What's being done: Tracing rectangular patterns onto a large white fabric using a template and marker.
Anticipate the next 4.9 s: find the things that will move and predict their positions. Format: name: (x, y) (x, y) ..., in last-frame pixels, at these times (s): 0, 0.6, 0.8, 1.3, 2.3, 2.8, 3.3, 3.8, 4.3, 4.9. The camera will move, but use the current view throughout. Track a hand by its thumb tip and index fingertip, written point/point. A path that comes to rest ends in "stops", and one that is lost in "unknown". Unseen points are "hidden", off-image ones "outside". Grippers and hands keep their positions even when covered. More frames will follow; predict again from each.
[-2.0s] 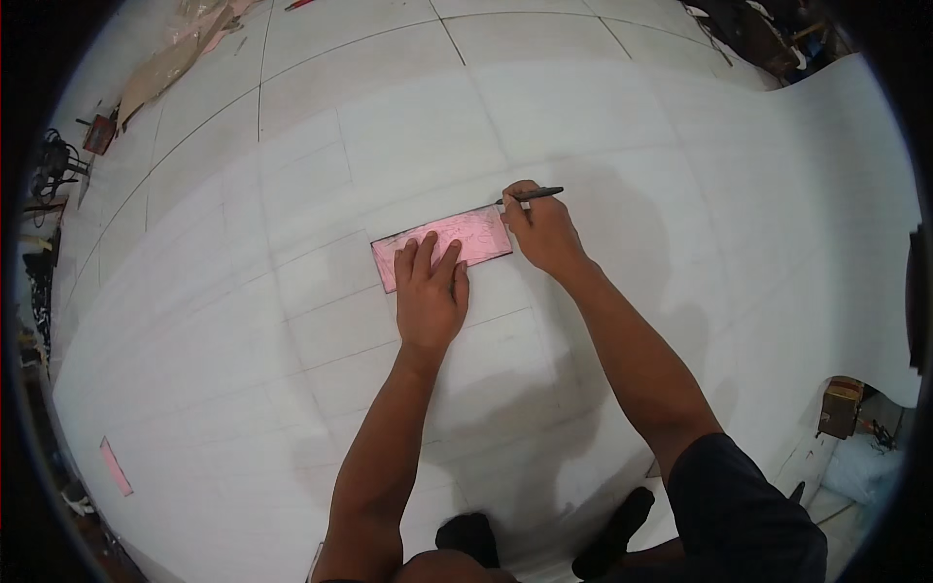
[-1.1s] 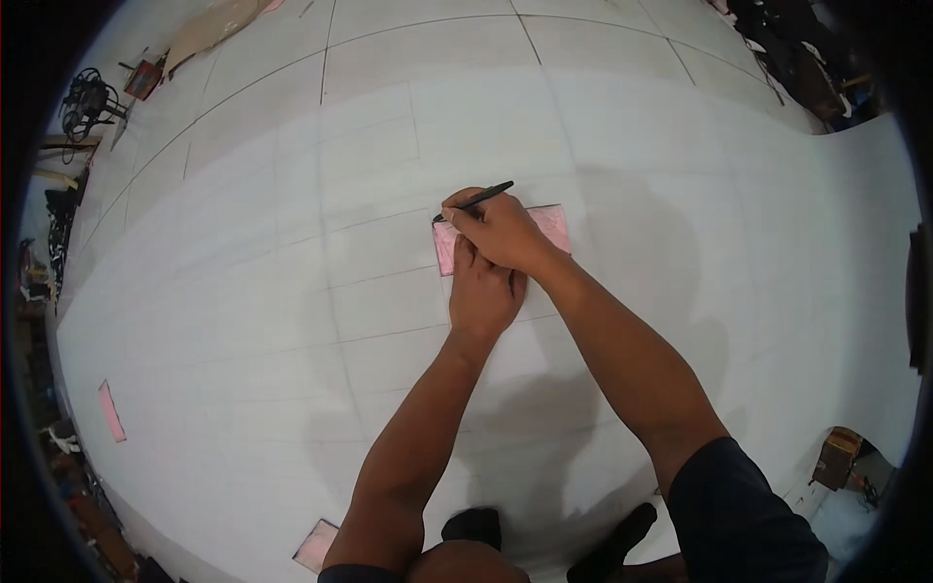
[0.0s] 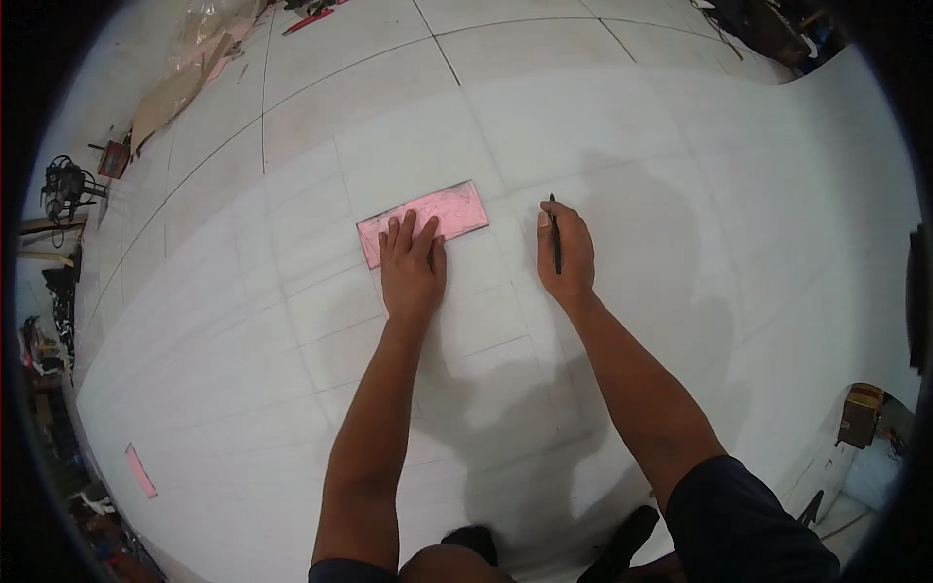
large pink rectangular template: (423, 222) (426, 228) (427, 229) (429, 230) (431, 227) (431, 228) (429, 230) (426, 229) (424, 228) (407, 190)
black marker pen: (555, 235) (555, 238) (547, 235) (539, 223) (497, 161) (391, 200) (494, 171) (518, 173) (546, 225) (525, 229)
left hand: (438, 236)/(434, 214) (443, 241)/(435, 223) (445, 241)/(438, 222) (449, 239)/(441, 220) (449, 236)/(441, 219) (453, 248)/(437, 229) (450, 238)/(441, 220) unknown
right hand: (544, 212)/(545, 201) (539, 216)/(543, 207) (514, 220)/(538, 207) (493, 221)/(537, 198) (461, 151)/(458, 146) (370, 216)/(375, 212) (464, 180)/(468, 178) (490, 173)/(491, 174) (510, 219)/(510, 212) (513, 204)/(520, 195)

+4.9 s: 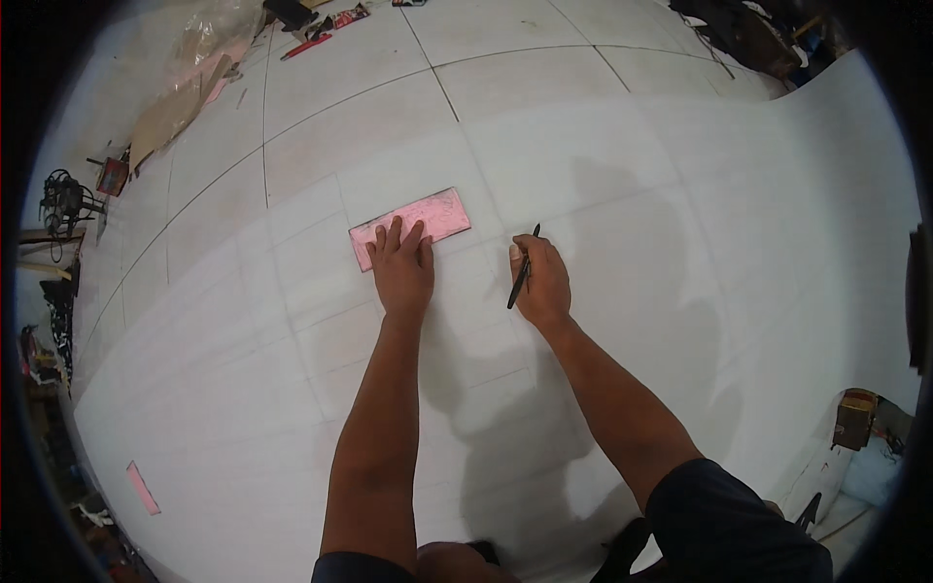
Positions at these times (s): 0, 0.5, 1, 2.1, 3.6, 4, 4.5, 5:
large pink rectangular template: (410, 227) (413, 222) (421, 225) (417, 234) (423, 239) (422, 235) (415, 238) (403, 199)
black marker pen: (523, 267) (529, 267) (538, 269) (531, 277) (492, 187) (503, 192) (528, 236) (511, 241)
left hand: (426, 234)/(419, 219) (430, 230)/(424, 214) (438, 232)/(431, 218) (435, 246)/(429, 228) (442, 249)/(433, 229) (440, 248)/(433, 228) (433, 250)/(428, 231) (419, 208)/(412, 194)
right hand: (512, 244)/(518, 234) (516, 245)/(522, 235) (525, 248)/(530, 236) (520, 260)/(526, 246) (463, 192)/(467, 190) (477, 191)/(479, 185) (505, 223)/(505, 206) (494, 225)/(505, 213)

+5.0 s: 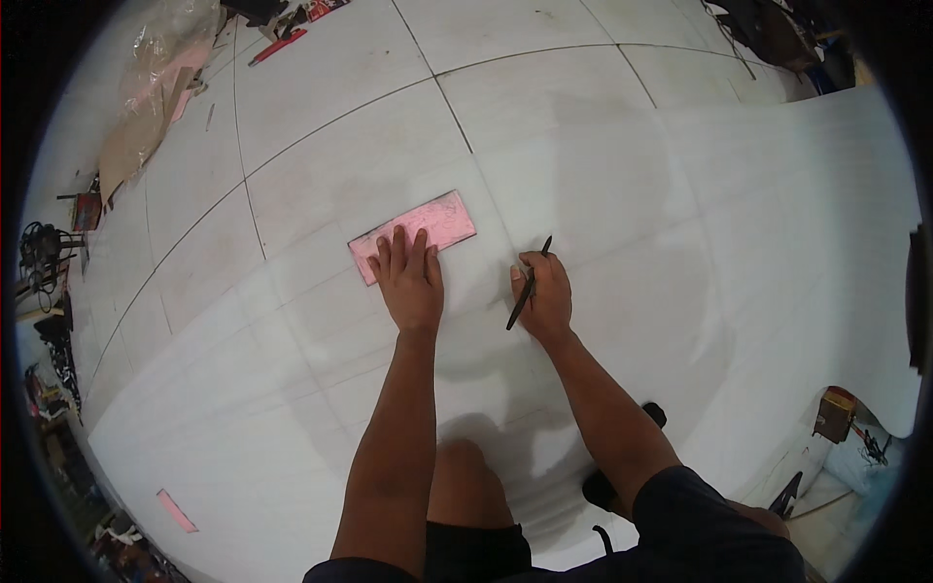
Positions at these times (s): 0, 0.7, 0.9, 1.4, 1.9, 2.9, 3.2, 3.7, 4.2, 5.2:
large pink rectangular template: (413, 235) (413, 232) (412, 233) (415, 232) (406, 241) (414, 238) (414, 235) (412, 234) (386, 240) (383, 229)
black marker pen: (529, 283) (535, 283) (535, 283) (538, 282) (477, 236) (467, 181) (497, 173) (497, 253) (476, 250) (520, 334)
left hand: (431, 245)/(421, 228) (432, 243)/(424, 224) (431, 242)/(424, 223) (434, 241)/(428, 222) (431, 248)/(418, 229) (435, 243)/(426, 225) (434, 243)/(426, 225) (431, 242)/(423, 224) (405, 242)/(394, 216) (406, 228)/(396, 204)
right hand: (511, 266)/(523, 253) (517, 267)/(528, 255) (517, 265)/(527, 254) (519, 266)/(529, 252) (435, 214)/(438, 199) (441, 190)/(447, 188) (467, 175)/(471, 178) (481, 238)/(478, 228) (477, 242)/(468, 222) (527, 325)/(508, 316)

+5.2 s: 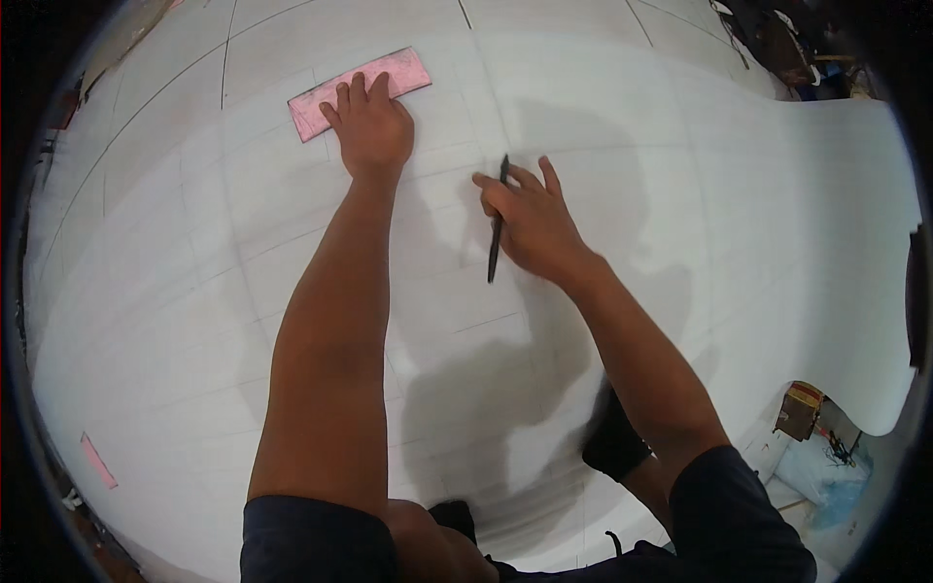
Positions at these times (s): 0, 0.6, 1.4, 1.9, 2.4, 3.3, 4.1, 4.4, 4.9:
large pink rectangular template: (359, 92) (364, 92) (347, 100) (315, 339) (323, 380) (322, 379) (353, 385) (349, 378) (512, 428)
black marker pen: (499, 219) (521, 328) (515, 377) (528, 408) (537, 419) (544, 495) (646, 444) (629, 437) (651, 434)
small tan cardboard square: hidden hidden (630, 448) (630, 448) (630, 448) (630, 448) (630, 448) (630, 444) (657, 429)
left hand: (385, 93)/(380, 69) (395, 88)/(386, 66) (365, 92)/(367, 69) (328, 316)/(314, 285) (343, 349)/(317, 320) (338, 348)/(313, 321) (331, 353)/(316, 316) (332, 366)/(314, 325) (494, 414)/(468, 383)
right hand: (508, 209)/(488, 193) (522, 318)/(517, 314) (525, 369)/(502, 352) (532, 396)/(514, 381) (541, 409)/(519, 399) (540, 487)/(531, 484) (630, 453)/(648, 438) (609, 445)/(631, 430) (627, 427)/(653, 420)

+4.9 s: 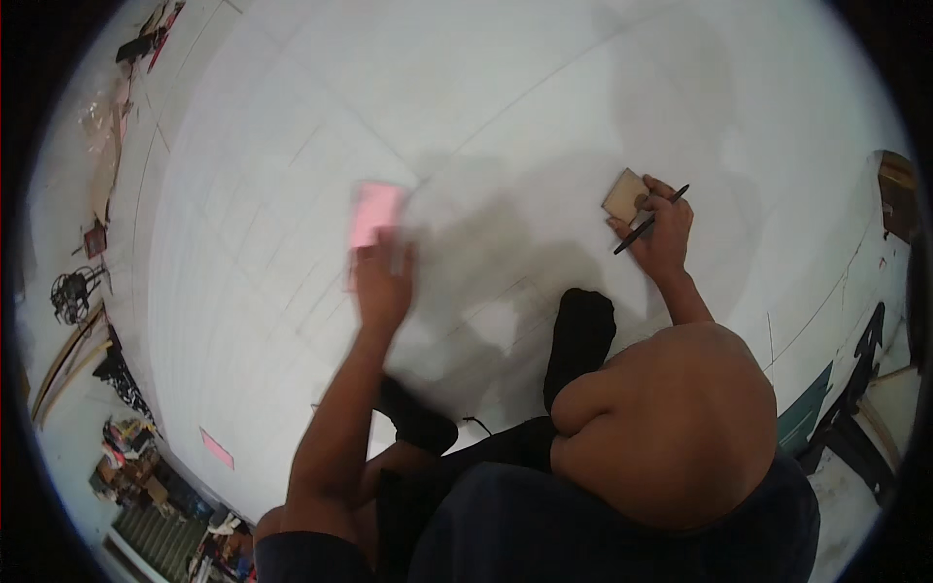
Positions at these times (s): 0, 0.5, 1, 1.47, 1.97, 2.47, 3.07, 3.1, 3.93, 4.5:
large pink rectangular template: (375, 236) (389, 237) (343, 236) (343, 245) stops
black marker pen: (652, 219) (646, 215) (519, 264) (548, 232) (601, 236) (574, 228) (491, 242) (492, 243) (540, 290) (563, 251)
small tan cardboard square: (628, 197) (621, 196) (491, 279) (480, 274) (488, 270) (490, 269) (485, 272) (486, 272) (490, 267) (469, 254)
left hand: (411, 244)/(380, 225) (396, 271)/(385, 229) (386, 254)/(361, 231) (488, 283)/(478, 259) (491, 279)/(483, 256) (491, 280)/(481, 256) (490, 280)/(481, 254) (490, 281)/(480, 255) (487, 280)/(478, 257) (467, 261)/(456, 236)
right hand: (613, 218)/(641, 197) (611, 211)/(641, 193) (515, 280)/(510, 262) (525, 237)/(543, 223) (575, 219)/(579, 204) (541, 224)/(538, 209) (474, 252)/(474, 247) (475, 252)/(474, 247) (525, 282)/(516, 269) (534, 246)/(530, 235)

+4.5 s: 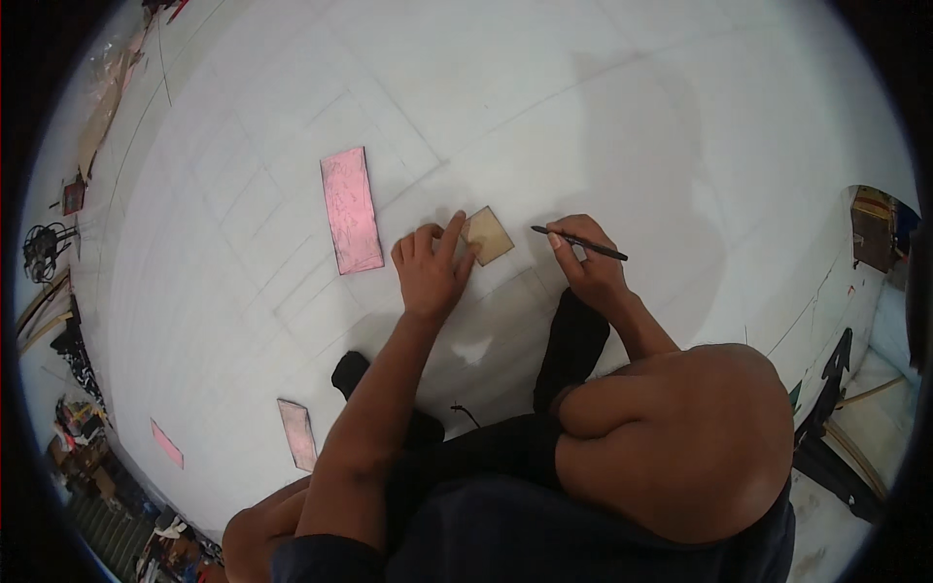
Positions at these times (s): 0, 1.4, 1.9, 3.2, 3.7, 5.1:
black marker pen: (580, 242) (491, 181) (514, 169) (587, 219) (560, 137) (533, 188)
small tan cardboard square: (487, 235) (476, 212) (477, 210) (444, 165) (450, 171) (449, 170)
left hand: (478, 247)/(472, 219) (468, 231)/(467, 204) (466, 232)/(467, 205) (440, 184)/(434, 163) (445, 190)/(439, 167) (445, 191)/(437, 168)
right hand: (553, 233)/(549, 224) (468, 188)/(466, 179) (490, 174)/(489, 168) (560, 209)/(558, 200) (528, 137)/(523, 129) (512, 191)/(505, 184)

